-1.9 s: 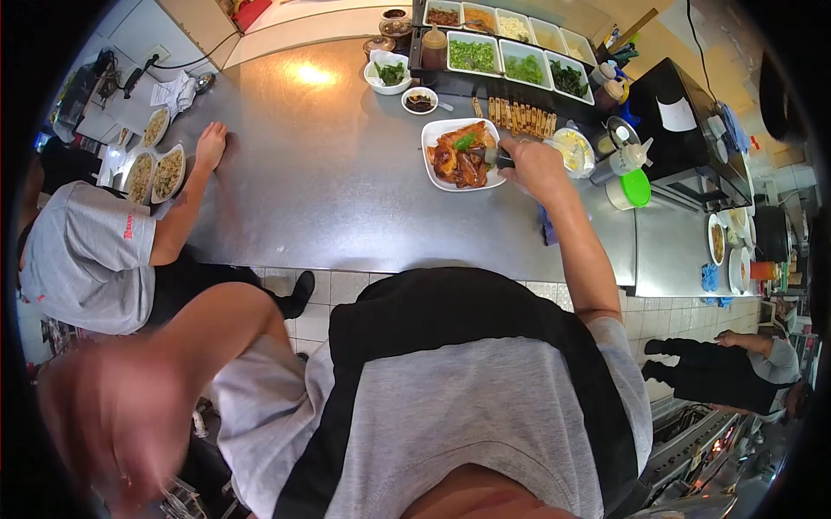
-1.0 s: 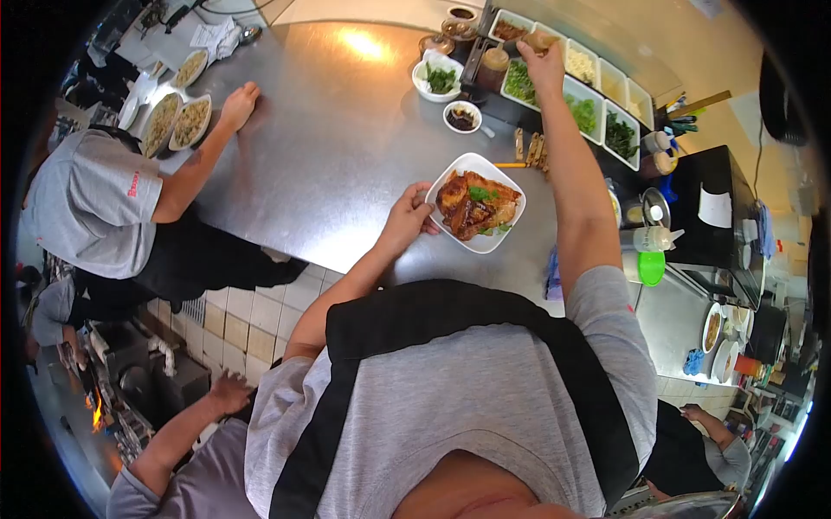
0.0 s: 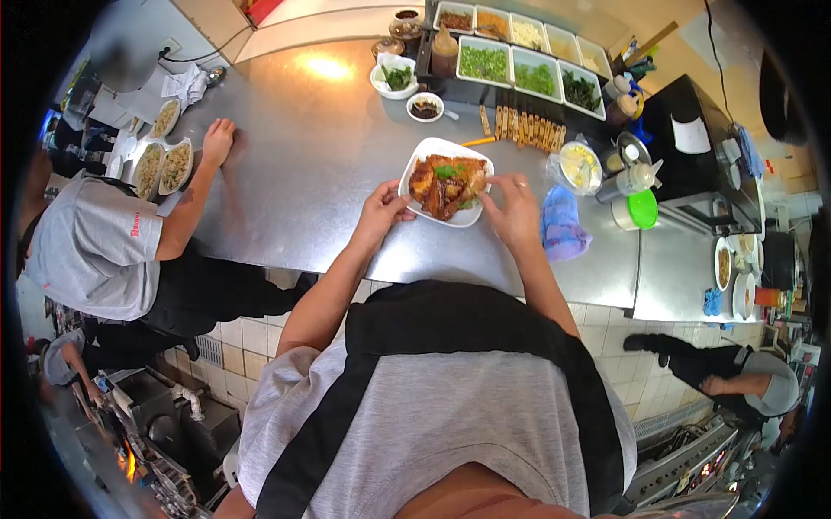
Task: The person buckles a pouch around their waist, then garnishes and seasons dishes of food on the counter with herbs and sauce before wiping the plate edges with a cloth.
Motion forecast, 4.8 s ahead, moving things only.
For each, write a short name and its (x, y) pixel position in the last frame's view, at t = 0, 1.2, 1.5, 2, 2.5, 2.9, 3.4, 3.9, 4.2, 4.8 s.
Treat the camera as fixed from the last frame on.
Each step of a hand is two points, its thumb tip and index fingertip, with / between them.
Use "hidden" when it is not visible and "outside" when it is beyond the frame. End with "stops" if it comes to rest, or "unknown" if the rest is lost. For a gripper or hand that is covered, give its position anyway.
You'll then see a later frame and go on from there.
white square bowl of glazed chicken: (445, 183) (475, 216) (469, 209) (355, 204) (344, 185) stops
blue-purple cloth: (564, 224) (515, 247) (486, 270) (558, 249) (553, 234) stops
yellow pencil: (478, 141) (478, 141) (478, 141) (478, 141) (478, 141) (478, 141) (455, 156) (458, 165) stops
wooden clothespin: hidden hidden hidden hidden hidden hidden hidden (559, 135) (543, 140) (524, 210)
left hand: (407, 197)/(407, 184) (435, 245)/(440, 228) (429, 240)/(434, 220) (334, 241)/(332, 226) (313, 217)/(318, 204) (313, 215)/(307, 198) stops
right hand: (488, 195)/(497, 183) (493, 204)/(486, 197) (483, 225)/(469, 223) (563, 232)/(563, 219) (549, 215)/(554, 206) (494, 172)/(491, 158) (475, 166)/(478, 163) (548, 165)/(548, 154) (541, 171)/(539, 162) (519, 182)/(531, 187)

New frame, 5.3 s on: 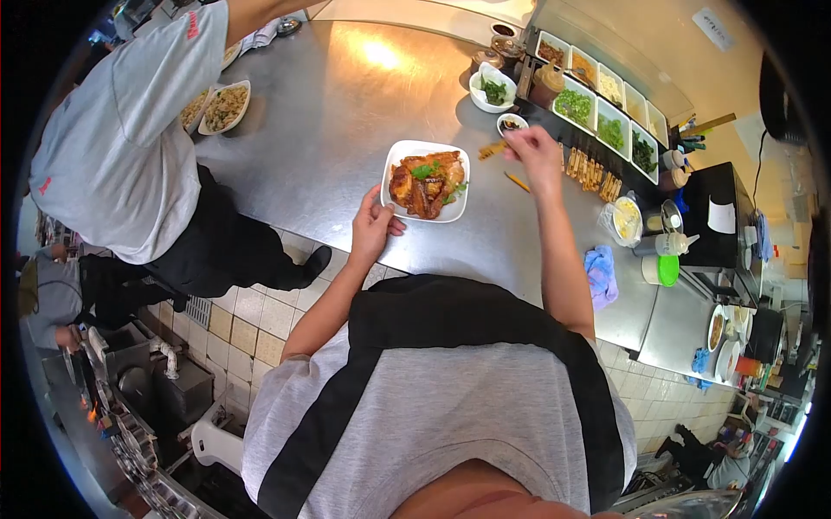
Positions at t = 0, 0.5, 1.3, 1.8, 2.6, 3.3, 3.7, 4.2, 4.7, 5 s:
white square bowl of glazed chicken: (425, 182) (420, 167) (427, 20) stops
wooden clothespin: (491, 151) (441, 0) stops
white square bowl of fried rice: (226, 108) (226, 108) (226, 108) (226, 108) (226, 108) (226, 108) (224, 108) (260, 121) (414, 196) (446, 201)
left hand: (391, 205)/(383, 186) (385, 186)/(384, 170) (410, 122)/(409, 111) (415, 121)/(412, 111) (408, 119)/(406, 110) (235, 159)/(234, 156) (206, 133)/(201, 130) (239, 145)/(237, 132) (372, 177)/(386, 158) (399, 177)/(405, 161)
right hand: (509, 134)/(510, 138) (460, 106)/(471, 91) unknown

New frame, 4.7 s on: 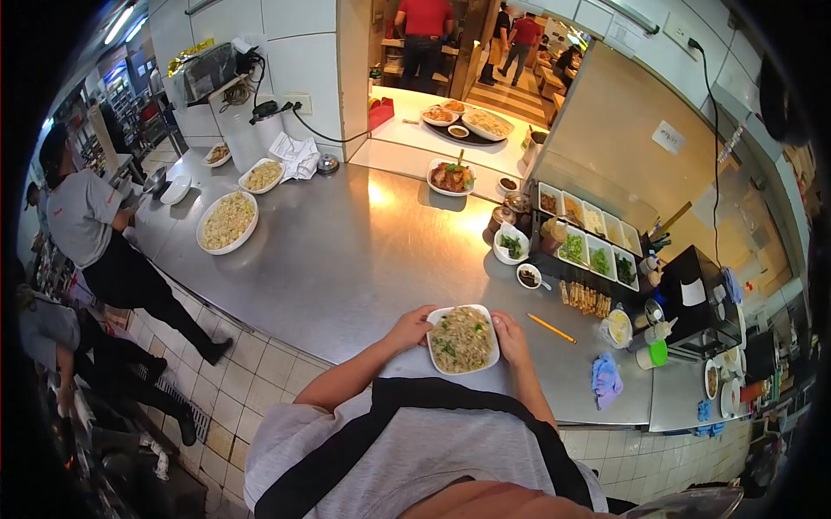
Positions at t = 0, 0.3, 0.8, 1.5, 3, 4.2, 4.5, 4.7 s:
white square bowl of fried rice: (462, 340) (487, 342) (489, 341) (489, 342) (487, 341) (459, 330) (411, 299) (390, 290)
left hand: (430, 325)/(439, 308) (452, 325)/(453, 311) (459, 353)/(456, 337) (462, 355)/(458, 333) (457, 352)/(456, 330) (432, 341)/(428, 325) (390, 318)/(385, 304) (372, 313)/(366, 300)
right hand: (497, 320)/(494, 316) (586, 338)/(596, 325) (624, 343)/(628, 339) (670, 299)/(671, 297) (533, 361)/(523, 346) (676, 367)/(676, 372) (629, 418)/(624, 417) (631, 416)/(628, 414)

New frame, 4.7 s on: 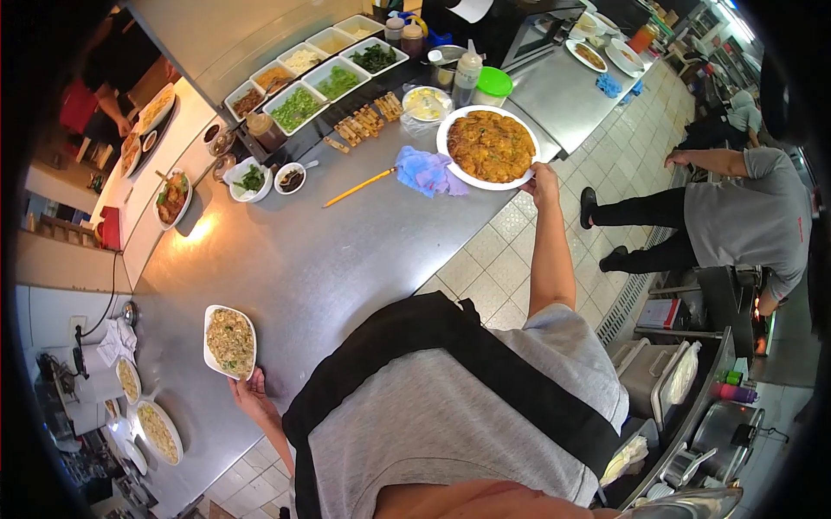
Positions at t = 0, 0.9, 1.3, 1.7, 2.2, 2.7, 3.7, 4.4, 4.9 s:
round white plate with omelette: (488, 147) (371, 237) (311, 263) (317, 252) stops
left hand: (241, 374)/(232, 367) (266, 347)/(260, 335) (280, 315)/(284, 305) (279, 299)/(278, 291) stops
right hand: (532, 165)/(528, 164) (427, 221)/(419, 203) (357, 218)/(349, 211) (342, 84)/(343, 81) (331, 81)/(338, 77) (337, 86)/(331, 83) (328, 72)/(330, 72) (336, 76)/(336, 72) (326, 73)/(331, 69)

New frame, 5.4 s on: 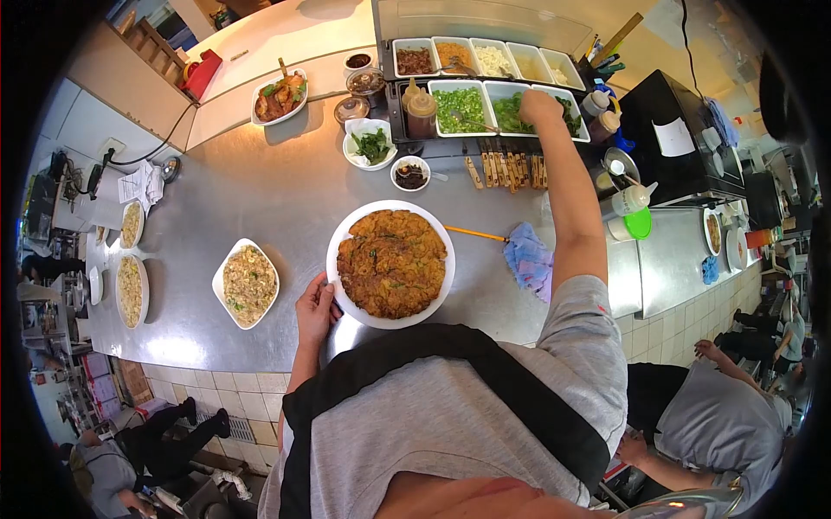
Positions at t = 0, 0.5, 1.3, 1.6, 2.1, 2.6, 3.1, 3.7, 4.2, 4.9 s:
cilantro sprig: hidden hidden (508, 89) (528, 107) (530, 99) (425, 202) (388, 266) stops
small steel condiment jar: (352, 112) (352, 112) (352, 112) (352, 112) (352, 112) (352, 112) (352, 112) (349, 114) (328, 137) (333, 201)
round jar lid with knob: (352, 108) (352, 108) (352, 108) (352, 108) (352, 108) (352, 108) (352, 108) (348, 107) (329, 125) (314, 166)
left hand: (330, 285)/(330, 273) (331, 285)/(330, 272) (331, 288)/(330, 274) (332, 289)/(331, 275) (331, 287)/(328, 274) (331, 289)/(332, 272) (332, 291)/(332, 273) (334, 121)/(341, 111) (322, 126)/(323, 119) (309, 159)/(308, 150)
right hand: (528, 110)/(528, 106) (527, 113)/(529, 108) (535, 103)/(538, 102) (538, 111)/(543, 112) (549, 123)/(551, 123) (452, 226)/(454, 223) (419, 285)/(418, 279) (532, 275)/(538, 267) stops

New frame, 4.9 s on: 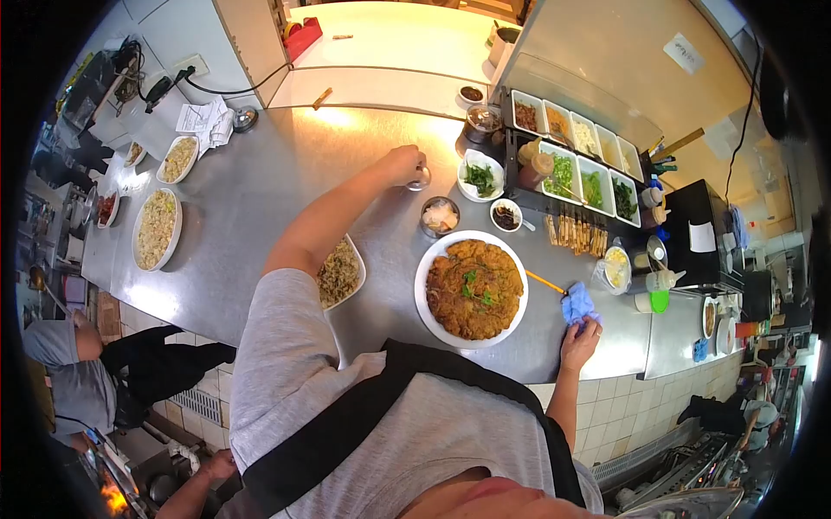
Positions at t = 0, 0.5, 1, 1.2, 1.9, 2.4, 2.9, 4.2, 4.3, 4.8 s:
blue-purple cloth: (579, 305) (580, 299) (588, 302) (589, 307) (620, 352) (620, 352) (598, 327) (602, 328) (603, 331) (608, 333)
wooden clothespin: (322, 97) (347, 100) (375, 104) (437, 144) (553, 262) (565, 226) hidden hidden hidden hidden
left hand: (420, 169)/(419, 160) (326, 106)/(327, 92) (367, 116)/(370, 105) (421, 148)/(429, 137) (461, 331)/(469, 307) (395, 357)/(389, 341) (430, 291)/(433, 276) (423, 187)/(421, 179) (418, 158)/(420, 156) (387, 99)/(394, 106)
right hand: (579, 325)/(587, 318) (581, 322)/(592, 311) (587, 326)/(599, 314) (588, 332)/(601, 316) (553, 278)/(556, 272) (559, 232)/(560, 228) (590, 320)/(597, 311) (592, 328)/(600, 320) stops

